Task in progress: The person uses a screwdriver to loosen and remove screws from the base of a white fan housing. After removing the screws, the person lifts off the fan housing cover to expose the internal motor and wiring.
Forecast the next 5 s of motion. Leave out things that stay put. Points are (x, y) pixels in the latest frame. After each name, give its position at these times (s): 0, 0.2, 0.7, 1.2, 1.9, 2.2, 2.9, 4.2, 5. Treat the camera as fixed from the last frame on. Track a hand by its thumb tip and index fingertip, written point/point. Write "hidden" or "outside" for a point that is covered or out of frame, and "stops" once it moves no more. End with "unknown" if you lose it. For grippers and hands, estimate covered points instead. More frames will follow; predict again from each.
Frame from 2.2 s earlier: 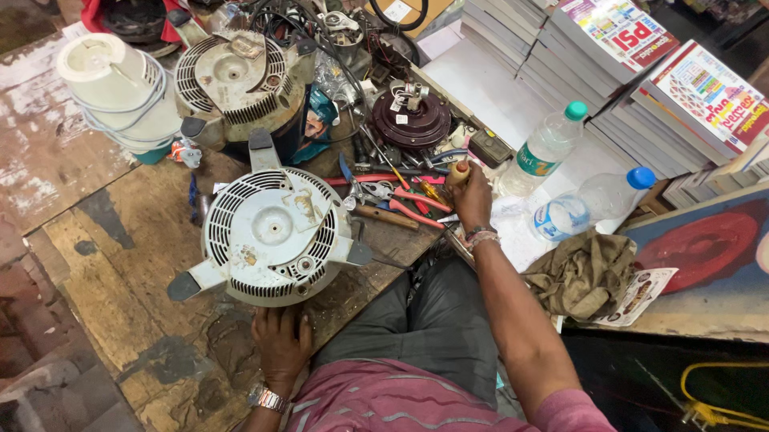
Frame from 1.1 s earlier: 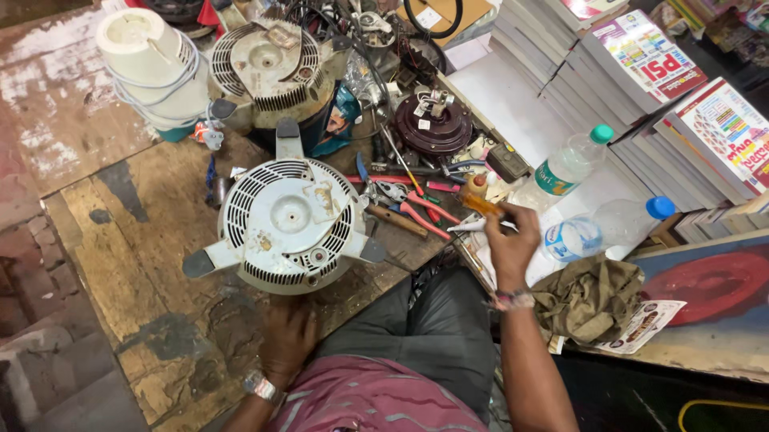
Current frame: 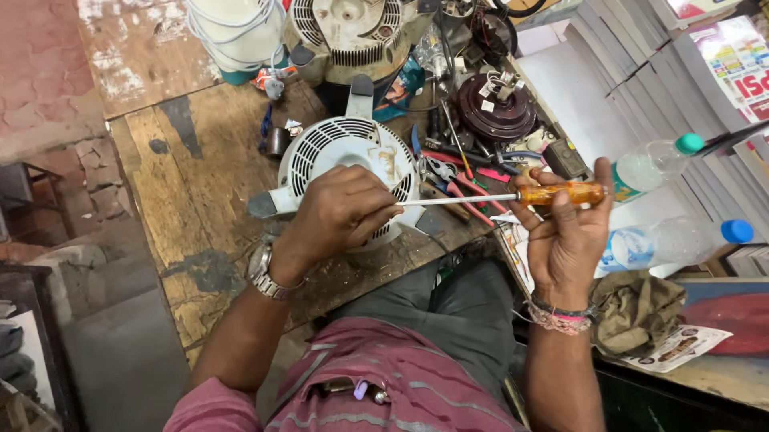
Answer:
orange-handled screwdriver: (519, 197) (580, 185) (579, 198) (574, 219) (469, 189) (463, 159) (406, 193) (414, 177) (404, 178)
white vented three-legged fan housing: (348, 178) (348, 178) (352, 178) (351, 162) stops
left hand: (396, 212)/(387, 206) (373, 204)/(365, 196) (349, 259)/(370, 196) (391, 226)/(374, 167) (395, 227)/(376, 170) (396, 231)/(377, 171) (392, 228)/(373, 168) (387, 237)/(378, 177) (386, 221)/(381, 185)
right hand: (564, 196)/(599, 164) (624, 180)/(713, 166) (609, 206)/(716, 197) (590, 233)/(711, 225) (452, 200)/(506, 140) (444, 170)/(498, 102) (399, 212)/(395, 164) (393, 194)/(386, 141) (414, 161)/(393, 168)

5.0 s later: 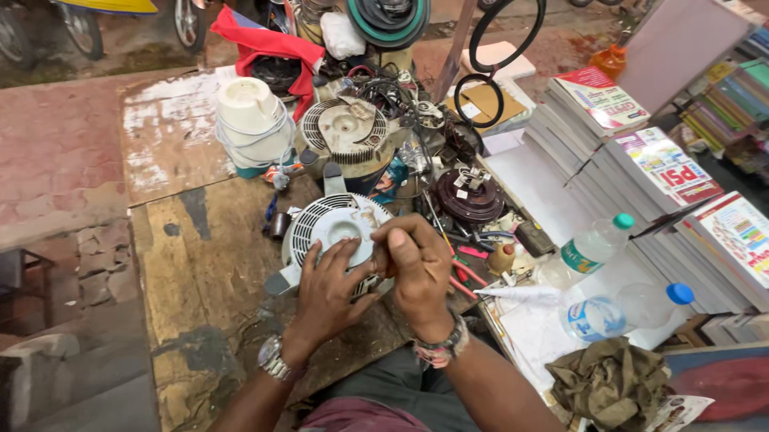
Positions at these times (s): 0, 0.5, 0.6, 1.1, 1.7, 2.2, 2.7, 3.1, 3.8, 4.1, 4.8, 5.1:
orange-handled screwdriver: (390, 252) (377, 249) (379, 243) (374, 264) (388, 244) (400, 235) (393, 241) (394, 230) (387, 249) (389, 258) (388, 238) (386, 254)
left hand: (376, 296)/(371, 262) (366, 303)/(359, 264) (362, 304)/(357, 266) (363, 303)/(358, 261) (366, 303)/(358, 263) (372, 300)/(369, 253) (375, 301)/(372, 255) (376, 302)/(372, 254) (376, 303)/(370, 257) (373, 301)/(368, 251) (371, 306)/(366, 250) (368, 311)/(364, 252)
right hand: (398, 236)/(381, 243) (359, 238)/(355, 255) (363, 236)/(357, 253) (365, 260)/(346, 258) (370, 251)/(361, 243) (372, 226)/(368, 217) (371, 223)/(370, 214) (373, 211)/(372, 210) (364, 237)/(360, 230) (378, 225)/(373, 212) (371, 230)/(365, 224) (358, 248)/(363, 233)

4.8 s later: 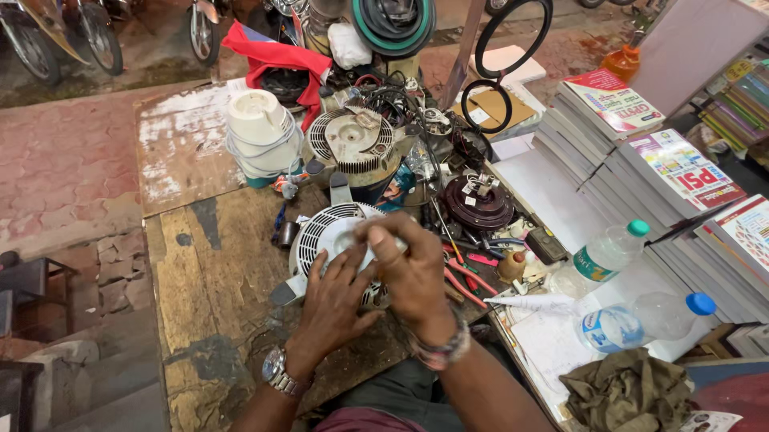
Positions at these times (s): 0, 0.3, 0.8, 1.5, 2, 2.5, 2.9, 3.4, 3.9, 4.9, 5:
orange-handled screwdriver: (394, 248) (392, 265) (397, 254) (397, 245) (384, 262) (380, 266) (401, 260) (507, 235) (438, 246) (416, 223) (415, 229)
left hand: (380, 315)/(374, 259) (377, 320)/(372, 260) (379, 318)/(375, 258) (382, 314)/(376, 256) (392, 305)/(379, 261) (390, 303)/(383, 263) (384, 312)/(378, 257) (347, 331)/(369, 273) (330, 333)/(363, 276) (375, 272)/(368, 246) (374, 272)/(367, 246)
right hand: (376, 241)/(371, 234) (364, 259)/(369, 243) (377, 244)/(378, 236) (380, 234)/(374, 222) (357, 255)/(358, 245) (353, 254)/(355, 243) (378, 253)/(378, 233) (516, 201)/(500, 201) (435, 214)/(426, 213) (395, 214)/(382, 226) (397, 223)/(383, 236)

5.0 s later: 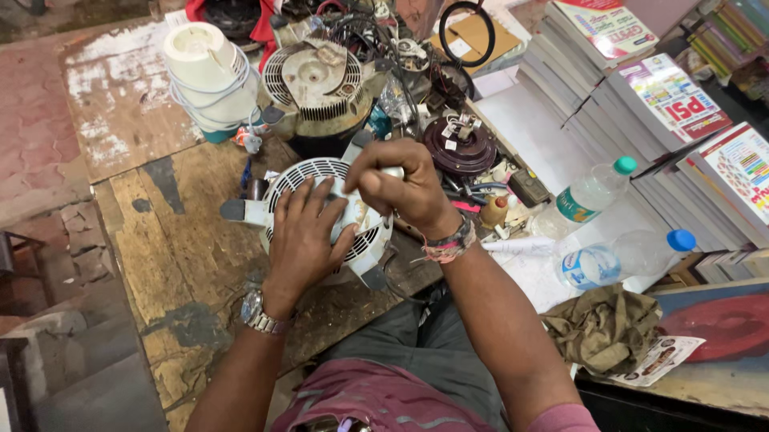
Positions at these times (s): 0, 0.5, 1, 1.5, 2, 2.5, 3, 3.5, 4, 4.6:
orange-handled screwdriver: (389, 180) (399, 167) (398, 181) (413, 187) (392, 174) (399, 175) (400, 188) (397, 176) (395, 180) (385, 176)
left hand: (353, 226)/(343, 199) (353, 226)/(344, 200) (354, 226)/(345, 203) (355, 227)/(346, 203) (355, 226)/(347, 202) (355, 227)/(346, 204) (354, 227)/(346, 204) (352, 225)/(343, 202) (397, 212)/(399, 201) (388, 215)/(387, 206)
right hand: (369, 174)/(356, 189) (382, 160)/(374, 148) (411, 119)/(396, 136) (423, 154)/(407, 158) (398, 137)/(386, 148) (380, 158)/(384, 179) (398, 150)/(380, 158) (385, 142)/(374, 148) (374, 146)/(370, 145) (382, 201)/(394, 161)

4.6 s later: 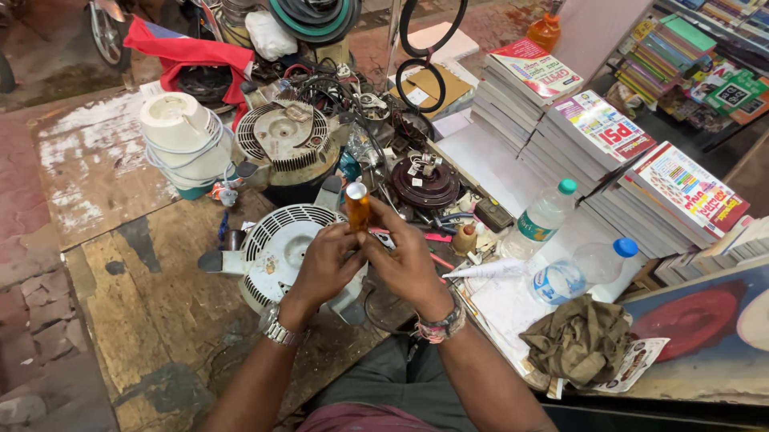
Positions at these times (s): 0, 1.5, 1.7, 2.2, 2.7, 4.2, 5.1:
right hand: (356, 239)/(364, 201) (356, 165)/(348, 160) (351, 175)/(346, 177) (354, 184)/(349, 181) (353, 180)/(349, 173) (353, 182)/(348, 173) (342, 185)/(344, 178)

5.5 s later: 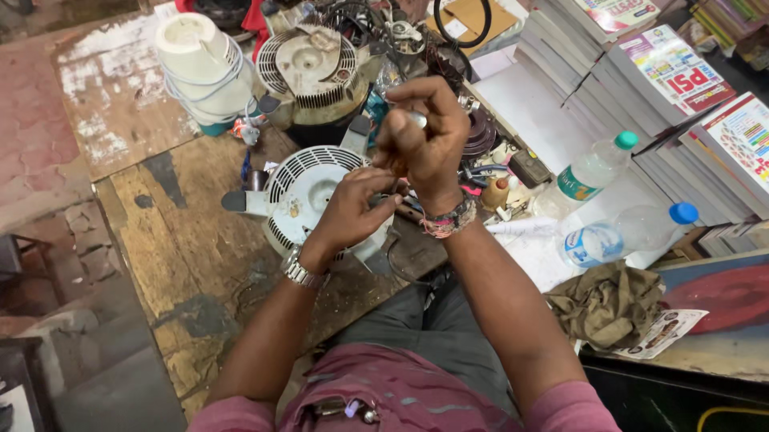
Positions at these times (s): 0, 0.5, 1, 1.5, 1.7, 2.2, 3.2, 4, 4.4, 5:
orange-handled screwdriver: (402, 146) (400, 136) (390, 137) (384, 150) (394, 156) (429, 167) (424, 246) (422, 166) (426, 205) (433, 176)
left hand: (397, 201)/(399, 187) (392, 205)/(395, 186) (396, 203)/(393, 190) (396, 203)/(394, 170) (399, 208)/(390, 165) (365, 198)/(325, 160) (281, 189)/(259, 169) (339, 295)/(333, 237) (385, 280)/(359, 226) (336, 283)/(358, 217)
right hand: (395, 118)/(392, 100) (364, 114)/(371, 101) (354, 137)/(368, 106) (350, 157)/(364, 114) (357, 159)/(369, 121) (427, 139)/(422, 126) (397, 261)/(408, 240) (408, 173)/(421, 157) (403, 206)/(409, 198) (416, 194)/(428, 168)

